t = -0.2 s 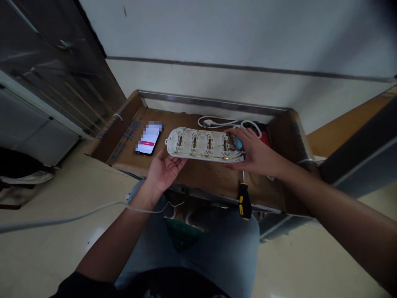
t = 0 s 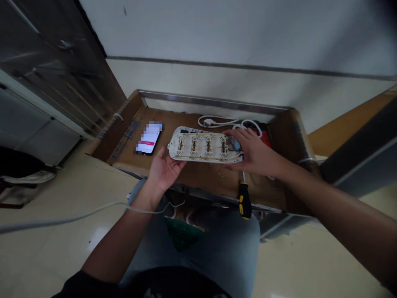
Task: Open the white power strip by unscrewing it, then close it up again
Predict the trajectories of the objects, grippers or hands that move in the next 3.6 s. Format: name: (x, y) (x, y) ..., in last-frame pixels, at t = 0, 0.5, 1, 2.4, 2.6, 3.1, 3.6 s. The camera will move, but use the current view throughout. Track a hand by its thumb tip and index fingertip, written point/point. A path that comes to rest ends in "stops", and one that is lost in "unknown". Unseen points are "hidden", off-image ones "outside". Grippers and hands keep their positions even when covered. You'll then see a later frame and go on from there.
left hand: (166, 145)/(179, 145) (166, 148)/(179, 146) (177, 156)/(179, 154) (177, 157)/(180, 155) (173, 155)/(176, 154) (176, 159)/(175, 155) (177, 160)/(173, 148)

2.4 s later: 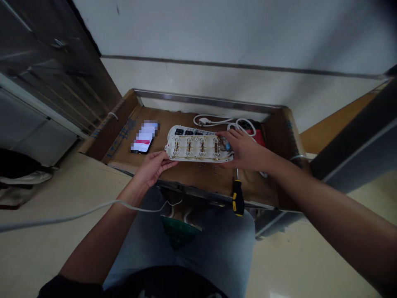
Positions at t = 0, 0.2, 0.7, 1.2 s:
left hand: (172, 156)/(174, 153) (168, 153)/(171, 153) (170, 157)/(170, 153) (171, 158)/(168, 147)

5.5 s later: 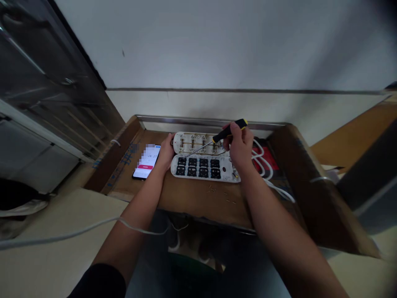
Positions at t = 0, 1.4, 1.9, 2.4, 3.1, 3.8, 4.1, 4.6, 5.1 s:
black and yellow screwdriver: (220, 137) (225, 130) (242, 127) (246, 128) (235, 136) (256, 127) (254, 129) (241, 139) hidden
right hand: (235, 119)/(226, 130) (244, 116)/(233, 125) (264, 113)/(254, 123) (268, 111)/(255, 126) (249, 115)/(243, 129) (282, 110)/(271, 125) (277, 111)/(265, 125) (250, 119)/(246, 130) unknown

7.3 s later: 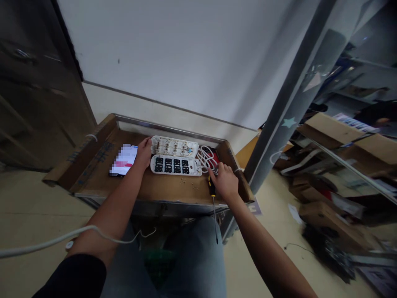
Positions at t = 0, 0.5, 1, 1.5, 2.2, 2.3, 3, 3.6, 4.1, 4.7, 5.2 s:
white power strip back cover: (174, 147) (175, 148) (175, 147) (175, 147) (173, 147) (173, 146) (175, 145) (180, 144) (178, 151) (180, 160) (181, 163)
black and yellow screwdriver: (213, 193) (209, 193) (204, 184) (246, 220) (218, 203) (217, 201) (214, 189) stops
right hand: (209, 169)/(216, 169) (207, 168)/(212, 162) (199, 181)/(206, 176) (240, 218)/(252, 211) (219, 214)/(220, 207) (216, 209)/(218, 203) (197, 151)/(196, 140) (202, 150)/(206, 150) (203, 157)/(207, 155) (205, 166)/(205, 164) (204, 170)/(203, 166)

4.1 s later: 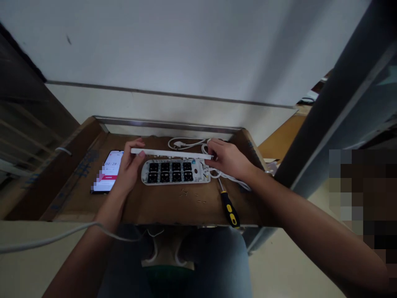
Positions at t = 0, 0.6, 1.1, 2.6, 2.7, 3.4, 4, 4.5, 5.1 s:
white power strip back cover: (172, 154) (176, 168) (178, 170) (177, 174) (178, 174) (176, 173) stops
right hand: (208, 159)/(213, 156) (213, 170)/(211, 167) (212, 175)/(210, 169) (203, 185)/(192, 158) (203, 185)/(193, 157) (199, 188)/(188, 157) (205, 183)/(195, 157) (202, 184)/(194, 159) (201, 184)/(194, 158)

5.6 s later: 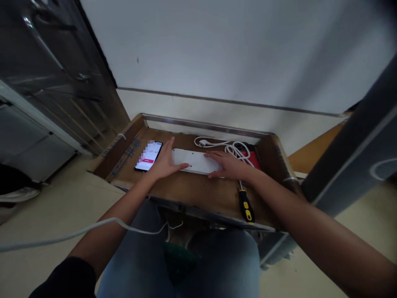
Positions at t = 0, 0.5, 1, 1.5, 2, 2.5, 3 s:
black and yellow screwdriver: (244, 199) (244, 199) (244, 199) (244, 199) (244, 199) (259, 214) (297, 225)
left hand: (188, 164)/(176, 139) (190, 166)/(180, 146) (201, 167)/(199, 151) (204, 166)/(200, 150) (220, 189)/(225, 182) (225, 198)/(223, 198) (221, 185)/(219, 182)
right hand: (208, 177)/(203, 156) (207, 176)/(205, 155) (215, 150)/(208, 143) (209, 159)/(208, 148) (256, 217)/(240, 194) (260, 233)/(257, 218) (350, 253)/(322, 239)

